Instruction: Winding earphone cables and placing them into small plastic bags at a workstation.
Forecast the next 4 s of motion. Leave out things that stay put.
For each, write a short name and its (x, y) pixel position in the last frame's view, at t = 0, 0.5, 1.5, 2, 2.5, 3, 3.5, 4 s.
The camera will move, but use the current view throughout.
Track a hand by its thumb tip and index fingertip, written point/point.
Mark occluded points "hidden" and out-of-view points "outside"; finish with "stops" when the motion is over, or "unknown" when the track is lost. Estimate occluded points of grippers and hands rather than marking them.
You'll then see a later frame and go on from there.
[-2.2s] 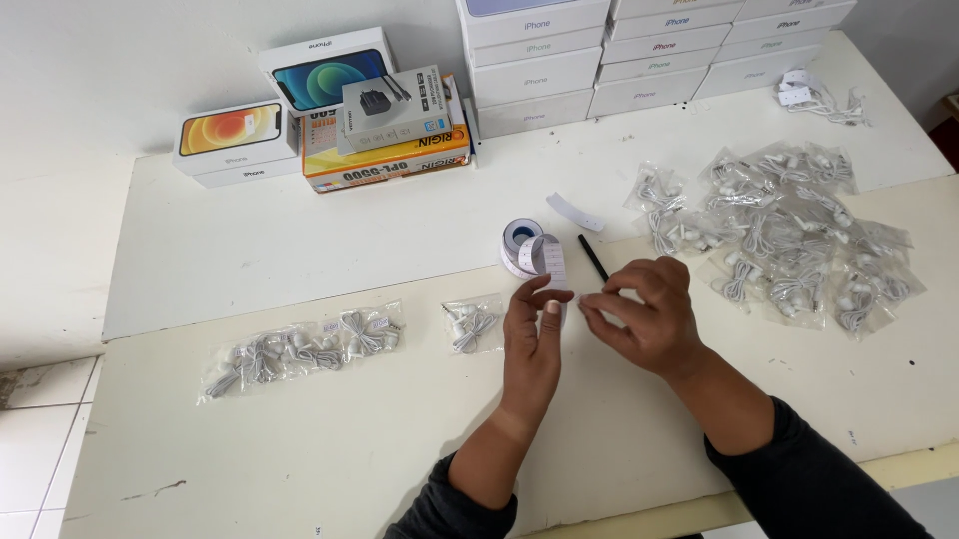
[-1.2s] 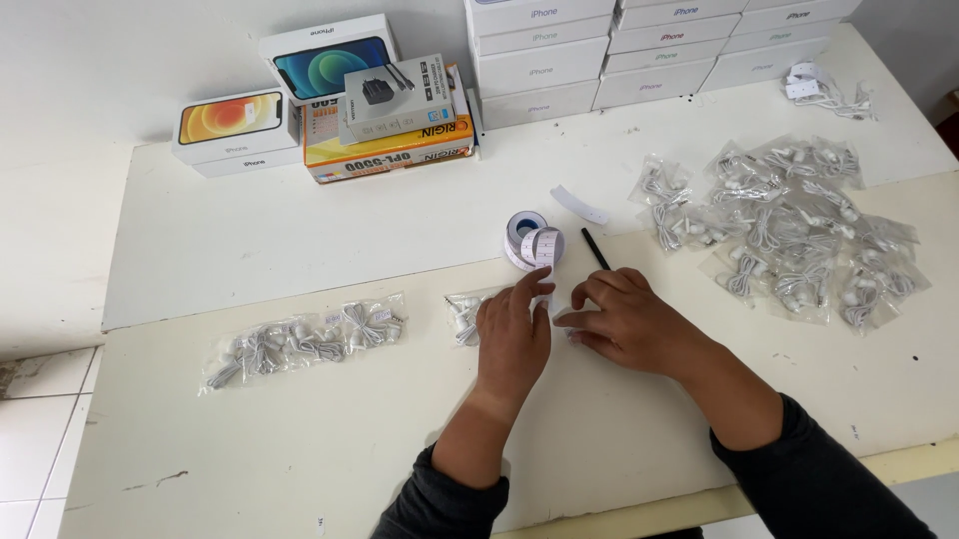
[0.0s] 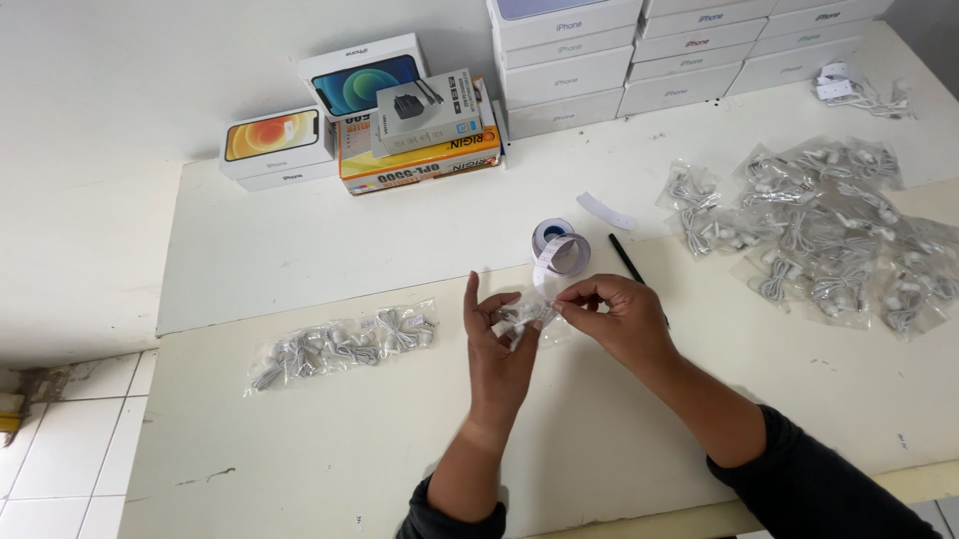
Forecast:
clear bag of coiled white earphones: (532, 316) (542, 322) (554, 313) (545, 300) (539, 300) (529, 299) (377, 325) (407, 320)
left hand: (538, 329)/(469, 278) (547, 332)/(483, 279) (531, 319)/(494, 271) (520, 307)/(486, 268) (502, 295)/(498, 268) (508, 318)/(503, 286) (363, 345)/(350, 314) (504, 331)/(510, 310)
right hand: (561, 311)/(563, 303) (561, 308)/(568, 297) (569, 313)/(577, 271) (562, 311)/(569, 265) (564, 314)/(556, 300) (550, 330)/(539, 302) (407, 354)/(386, 332) (520, 354)/(519, 340)

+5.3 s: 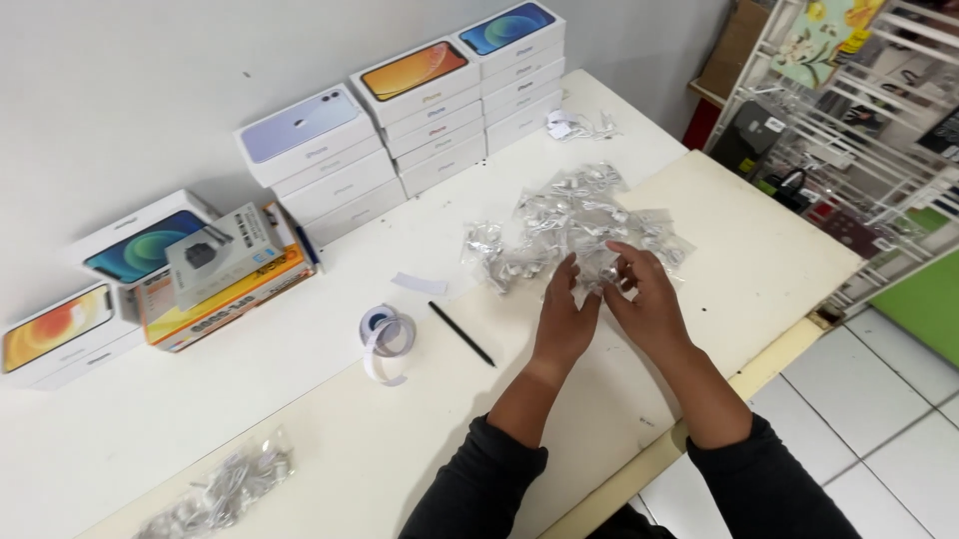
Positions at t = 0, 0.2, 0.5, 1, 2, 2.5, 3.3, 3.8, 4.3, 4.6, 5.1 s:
small clear plastic bag: (595, 269) (513, 293) (345, 380) (328, 396) (296, 409) (291, 389) (327, 388) (315, 396) (321, 400) (327, 403) (341, 418)
white wired earphones: (595, 269) (535, 287) (398, 368) (404, 379) (392, 397) (371, 382) (405, 374) (389, 381) (398, 381) (407, 382) (430, 338)
left hand: (596, 292)/(570, 258) (538, 311)/(515, 278) (406, 370)/(385, 347) (390, 386)/(373, 360) (411, 409)/(391, 383) (355, 398)/(354, 399) (407, 404)/(354, 372) (383, 399)/(347, 379) (394, 399)/(358, 376) (404, 403)/(364, 376) (421, 416)/(379, 382)
right hand: (606, 286)/(612, 245) (540, 293)/(547, 245) (420, 388)/(384, 358) (421, 378)/(412, 340) (410, 375)/(404, 372) (429, 347)/(426, 346) (430, 353)/(424, 322) (432, 354)/(417, 351) (425, 381)/(417, 363) (427, 381)/(427, 373) (442, 331)/(445, 328)

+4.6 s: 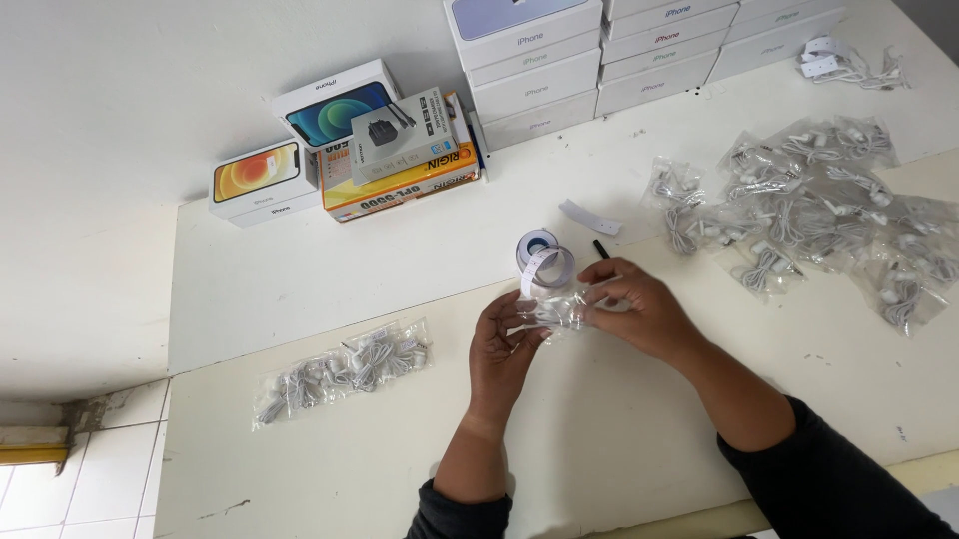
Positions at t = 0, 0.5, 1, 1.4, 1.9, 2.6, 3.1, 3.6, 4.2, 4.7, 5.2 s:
small clear plastic bag: (553, 313) (562, 333) (557, 356) stops
white wired earphones: (560, 311) (602, 274) (548, 313) (544, 316) (549, 315) (576, 338) (575, 338) (575, 338) (575, 338) (575, 338) (560, 327)
left hand: (552, 332)/(517, 292) (564, 349)/(530, 303) (552, 326)/(543, 310) (564, 339)/(540, 319) (560, 337)/(543, 324) (557, 337)/(575, 326) (563, 332)/(535, 318) (544, 324)/(544, 322) (536, 340)/(537, 314) (552, 333)/(549, 320) (540, 324)/(548, 315)
right hand: (581, 317)/(581, 309) (616, 270)/(620, 268) (562, 322)/(568, 313) (564, 328)/(566, 324) (564, 326)/(557, 322) (583, 308)/(581, 303) (575, 312)/(575, 308) (581, 312)/(581, 306) (625, 276)/(635, 280) (580, 321)/(573, 298) (563, 326)/(560, 330)

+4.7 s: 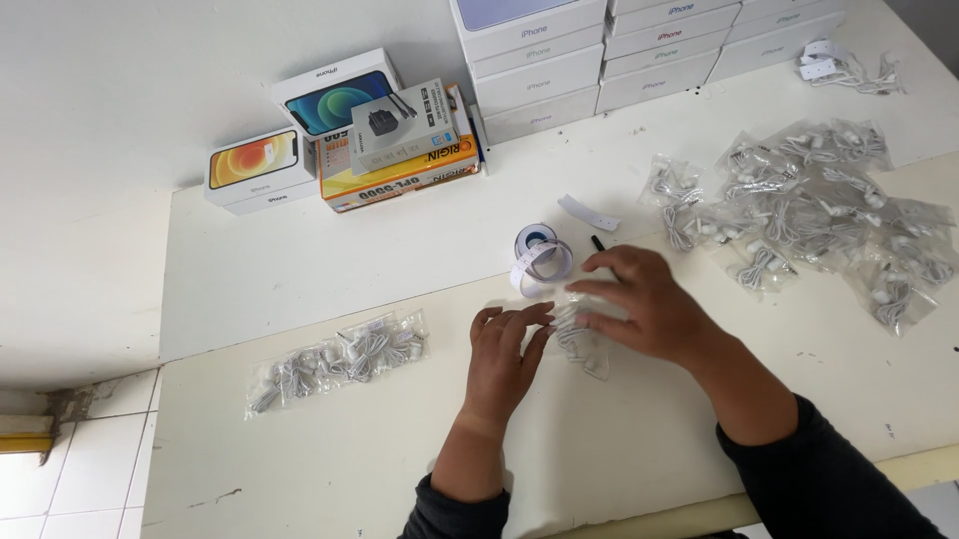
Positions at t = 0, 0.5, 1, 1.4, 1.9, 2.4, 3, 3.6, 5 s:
white wired earphones: (574, 332) (559, 320) (554, 327) (548, 324) (539, 322) (540, 321) (534, 324) (539, 320) (521, 310)
left hand: (550, 326)/(548, 313) (539, 318)/(546, 308) (489, 308)/(490, 300) (531, 317)/(475, 293) (480, 305)/(409, 293) (502, 312)/(446, 291) (475, 307)/(416, 298) (511, 314)/(448, 289) (505, 311)/(454, 287)
right hand: (578, 314)/(572, 292) (562, 319)/(558, 323) (559, 329)/(559, 333) (553, 328)/(553, 334) (561, 328)/(562, 336) (556, 329)/(553, 326) (565, 341)/(569, 345) (558, 338)/(567, 338) (564, 332)/(564, 292)

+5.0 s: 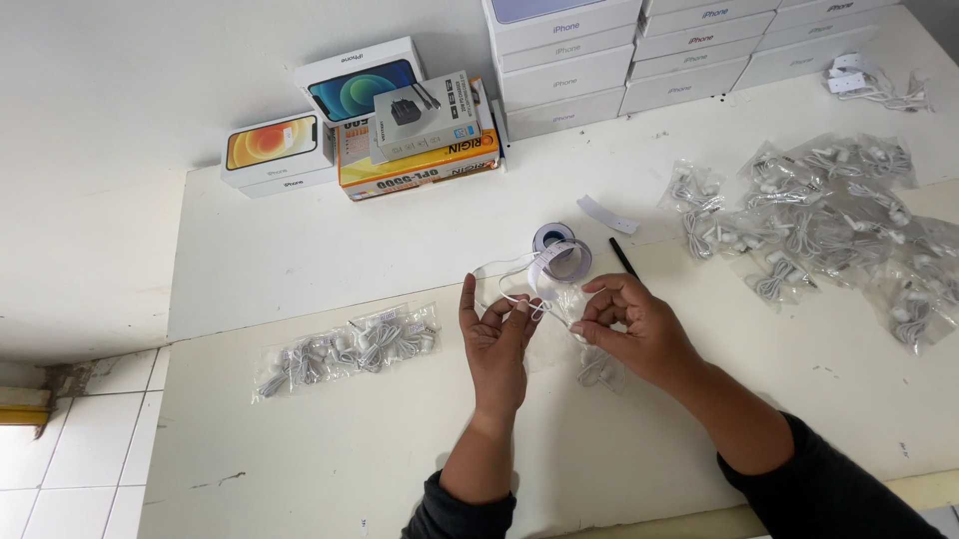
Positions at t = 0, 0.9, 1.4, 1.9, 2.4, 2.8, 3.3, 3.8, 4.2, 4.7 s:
white wired earphones: (539, 307) (503, 294) (534, 308) (539, 297) (524, 299) (523, 296) (545, 305) (523, 309) (542, 293) (539, 295)
left hand: (523, 307)/(470, 281) (476, 300)/(431, 285) (526, 310)/(473, 275) (563, 321)/(506, 284) (505, 304)/(449, 287) (507, 299)/(455, 280) (557, 320)/(480, 288) (495, 301)/(425, 288) (567, 321)/(478, 301) (566, 323)/(485, 281)
right hand: (582, 331)/(584, 291) (602, 320)/(598, 278) (560, 342)/(565, 342) (573, 333)/(578, 338) (576, 329)/(572, 336) (573, 337)/(573, 352) (573, 332)/(566, 346) (579, 345)/(578, 363) (578, 323)/(576, 339) (571, 336)/(564, 343)

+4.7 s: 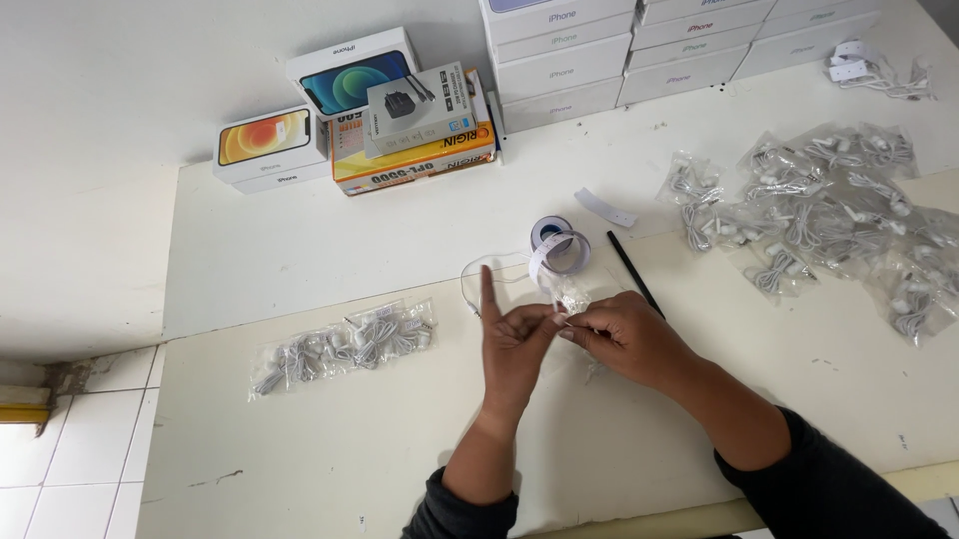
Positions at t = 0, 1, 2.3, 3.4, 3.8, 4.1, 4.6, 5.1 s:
left hand: (564, 318)/(482, 276) (587, 335)/(552, 285) (595, 343)/(532, 277) (510, 305)/(468, 273) (557, 314)/(516, 277) (571, 323)/(525, 279) (557, 314)/(519, 279) (585, 330)/(539, 279)
right hand: (569, 332)/(562, 338) (592, 305)/(578, 299) (594, 306)/(586, 305) (585, 340)/(569, 299) (596, 330)/(576, 280) (582, 335)/(572, 293) (578, 338)/(574, 306) (591, 313)/(580, 291)

